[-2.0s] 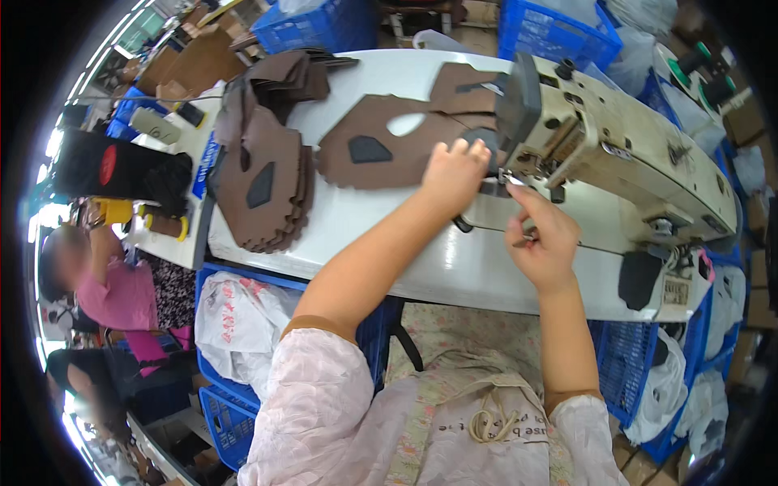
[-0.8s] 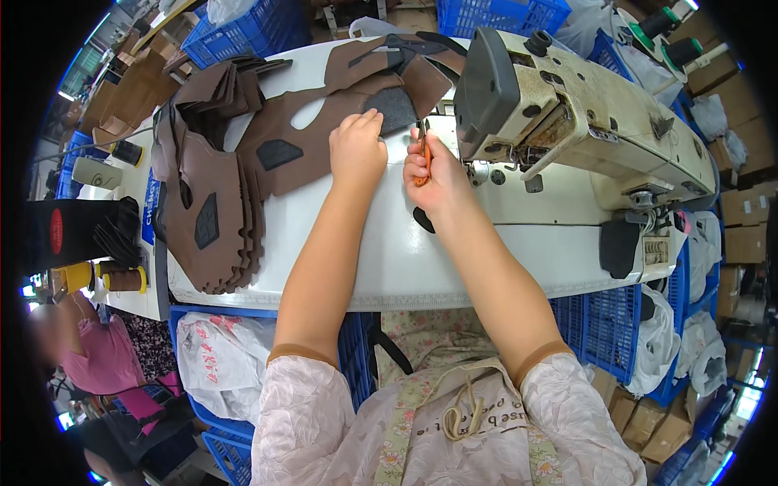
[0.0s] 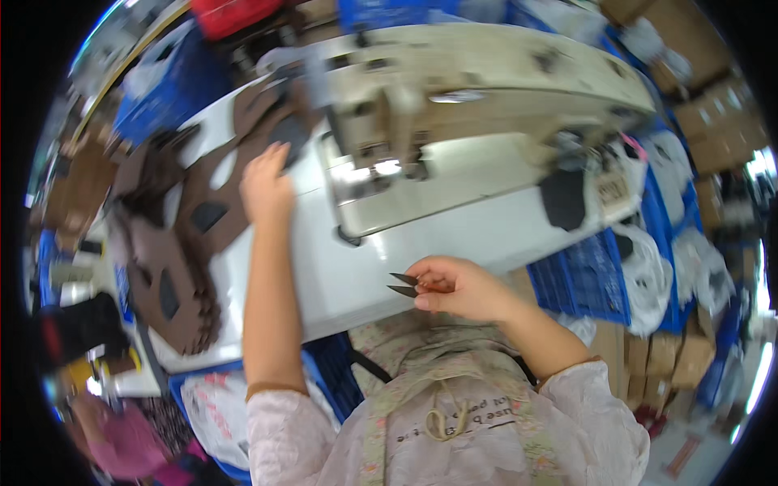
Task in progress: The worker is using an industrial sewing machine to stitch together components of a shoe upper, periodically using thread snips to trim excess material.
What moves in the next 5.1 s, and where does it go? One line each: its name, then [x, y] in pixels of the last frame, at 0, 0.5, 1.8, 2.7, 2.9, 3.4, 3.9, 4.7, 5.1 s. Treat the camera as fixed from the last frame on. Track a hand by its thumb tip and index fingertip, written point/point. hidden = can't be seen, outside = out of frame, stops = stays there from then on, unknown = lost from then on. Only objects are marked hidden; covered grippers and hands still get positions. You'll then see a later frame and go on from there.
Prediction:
brown shoe upper with black patches: [243, 158] [208, 196] [192, 224] [129, 282] [150, 340] [254, 389] [458, 362] [459, 293] [433, 318]
orange thread snips: [419, 287] [601, 189] [607, 191] stops
dark gray fabric panel: [563, 198] [563, 198] [563, 198] [538, 155] [369, 174] [254, 291] [396, 260] [448, 187] [398, 232]
gray sewing machine handwheel: hidden [616, 97] [599, 98] [639, 113] stops
left hand: [275, 178]/[280, 148] [254, 178]/[256, 163] [262, 186]/[254, 180] [141, 374]/[104, 321] [194, 428]/[151, 383] [340, 416]/[322, 404] [414, 421]/[392, 392] [378, 230]/[357, 199] [361, 233]/[360, 206]
right hand: [417, 295]/[408, 275] [593, 194]/[589, 182] [620, 113]/[622, 110] [589, 212]/[586, 190] [438, 307]/[409, 271] [352, 468]/[298, 394] [467, 312]/[442, 303] [489, 225]/[480, 213] [457, 267]/[453, 265]

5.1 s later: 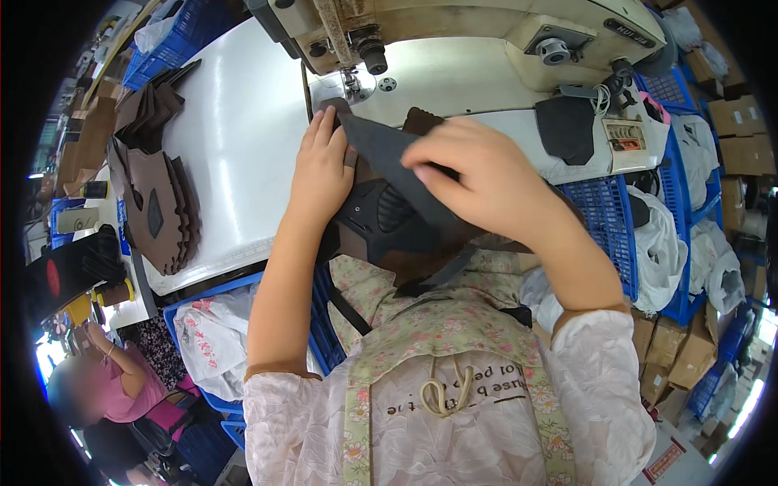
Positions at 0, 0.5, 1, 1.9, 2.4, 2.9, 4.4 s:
brown shoe upper with black patches: [407, 237] [407, 234] [400, 236] [397, 238] [397, 234] [394, 230] [398, 221]
dark gray fabric panel: [389, 152] [400, 131] [394, 131] [390, 125] [388, 125] [389, 122] [385, 117]
right hand: [428, 173]/[424, 170] [406, 144]/[406, 135] [389, 167]/[394, 131] [390, 160]/[389, 122] [386, 159]/[386, 122] [384, 148]/[382, 113] [382, 146]/[381, 113]

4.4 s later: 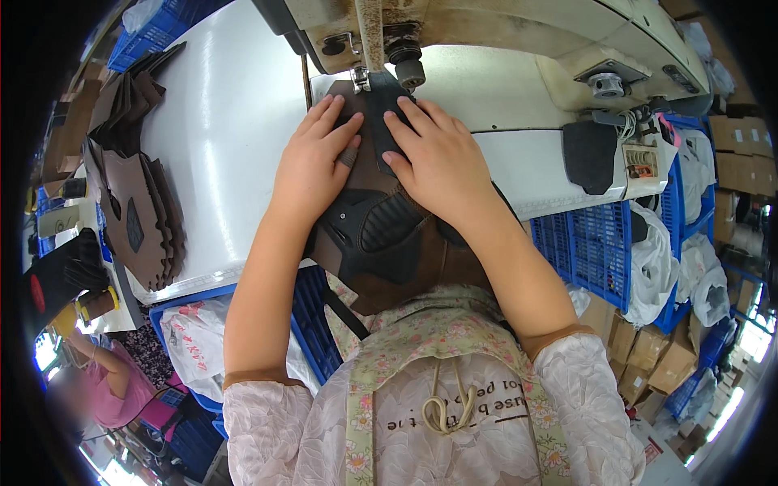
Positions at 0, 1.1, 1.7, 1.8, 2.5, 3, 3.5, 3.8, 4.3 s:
brown shoe upper with black patches: [407, 243] [401, 245] [401, 236] [404, 233] [412, 213] [412, 203] [413, 194] [411, 188] [411, 182]
dark gray fabric panel: [387, 109] [392, 117] [391, 113] [391, 108] [390, 98] [387, 93] [388, 90] [392, 85] [392, 80]
left hand: [351, 139]/[358, 116] [350, 153]/[337, 117] [349, 144]/[335, 107] [348, 141]/[335, 104] [342, 117]/[334, 84] [343, 102]/[335, 69] [340, 91]/[331, 68] [336, 87]/[328, 73] [328, 85]/[328, 68]
right hand: [393, 157]/[394, 118] [394, 183]/[396, 152] [392, 174]/[393, 144] [391, 169]/[392, 141] [390, 147]/[392, 123] [386, 138]/[398, 118] [383, 123]/[392, 102] [380, 114]/[389, 94] [378, 106]/[388, 89]

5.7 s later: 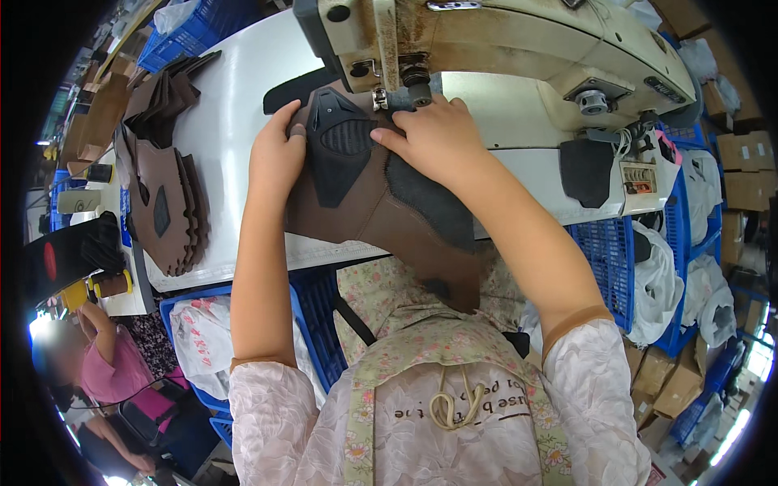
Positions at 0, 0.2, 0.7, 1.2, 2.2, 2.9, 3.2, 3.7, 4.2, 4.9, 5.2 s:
brown shoe upper with black patches: [377, 200] [367, 203] [356, 192] [380, 201] [329, 168] [321, 172] [325, 184] [332, 188] [335, 186] [337, 179] [339, 179]
dark gray fabric panel: [407, 100] [412, 101] [436, 92] [431, 89] [428, 94] [425, 95] [423, 95] [432, 92] [406, 104] stops
left hand: [296, 126]/[296, 103] [296, 121]/[299, 96] [295, 113]/[306, 85] [387, 133]/[364, 114] [395, 176]/[400, 155] [396, 184]/[407, 156] [399, 184]/[409, 153] [407, 179]/[415, 149] [412, 164]/[415, 138] [412, 153]/[414, 129] [414, 152]/[416, 129]
right hand: [378, 139]/[409, 133] [371, 140]/[406, 135] [384, 125]/[407, 127] [424, 125]/[407, 119] [415, 132]/[400, 121] [413, 135]/[398, 125] [414, 132]/[400, 123] [419, 130]/[406, 121] [418, 118]/[410, 111] [416, 111]/[410, 102] [420, 112]/[414, 102]

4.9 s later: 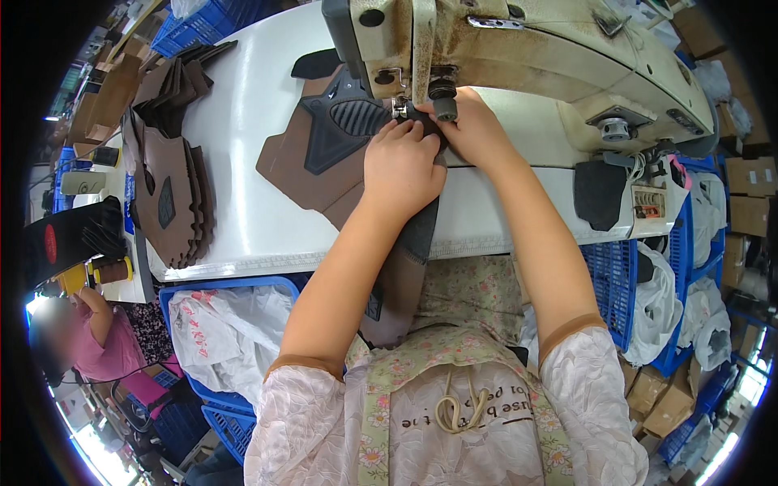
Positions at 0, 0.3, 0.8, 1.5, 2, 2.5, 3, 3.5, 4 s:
brown shoe upper with black patches: [350, 182] [352, 182] [368, 191] [360, 189] [360, 223] [302, 159] [292, 172] [284, 162] [285, 153]
dark gray fabric panel: [425, 112] [426, 113] [434, 108] [423, 107] [445, 114] [467, 121] [438, 127] [425, 135] [439, 129]
left hand: [428, 162]/[432, 137] [431, 161]/[435, 137] [335, 251]/[352, 260] [349, 301]/[370, 301] [276, 323]/[247, 279] [202, 165]/[196, 133] [375, 167]/[386, 123] [369, 165]/[388, 131] [365, 162]/[386, 129]
right hand: [435, 119]/[429, 109] [439, 120]/[434, 109] [439, 114]/[427, 105] [428, 114]/[415, 103] [425, 115]/[415, 107] [413, 149]/[417, 136] [428, 164]/[418, 132] [442, 174]/[423, 149] [432, 158]/[415, 139]

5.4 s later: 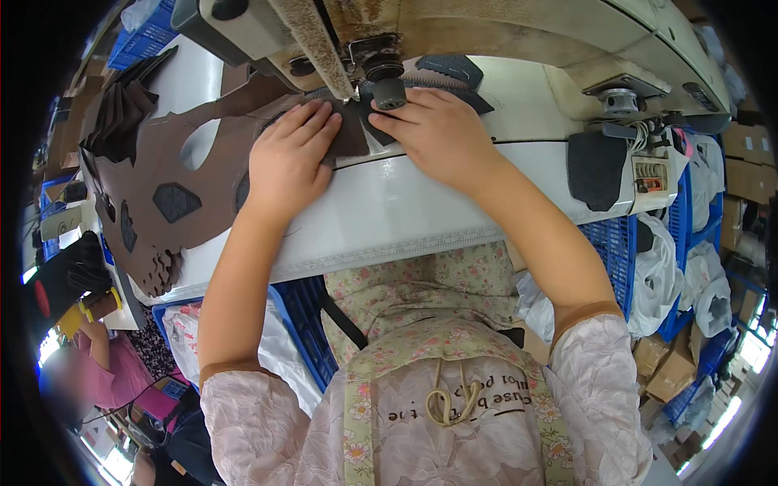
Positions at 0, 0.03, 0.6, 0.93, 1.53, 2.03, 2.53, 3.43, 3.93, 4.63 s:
brown shoe upper with black patches: [229, 158] [228, 158] [229, 149] [227, 148] [227, 138] [223, 126] [223, 118] [222, 104] [219, 103] [217, 94]
dark gray fabric panel: [395, 115] [395, 115] [405, 102] [411, 96] [414, 91] [424, 85] [423, 83] [423, 76] [421, 73] [425, 68]
left hand: [311, 156]/[337, 115] [311, 156]/[337, 115] [316, 162]/[347, 126] [309, 152]/[341, 125] [318, 150]/[346, 121] [304, 139]/[339, 112] [303, 134]/[335, 110] [298, 127]/[334, 106] [302, 124]/[335, 103] [301, 115]/[332, 89]
right hand: [402, 135]/[377, 119] [402, 134]/[377, 118] [416, 149]/[392, 140] [412, 149]/[392, 138] [415, 141]/[387, 129] [405, 136]/[381, 123] [405, 136]/[396, 127] [383, 125]/[386, 119] [386, 121]/[385, 111] [368, 109]/[372, 93]

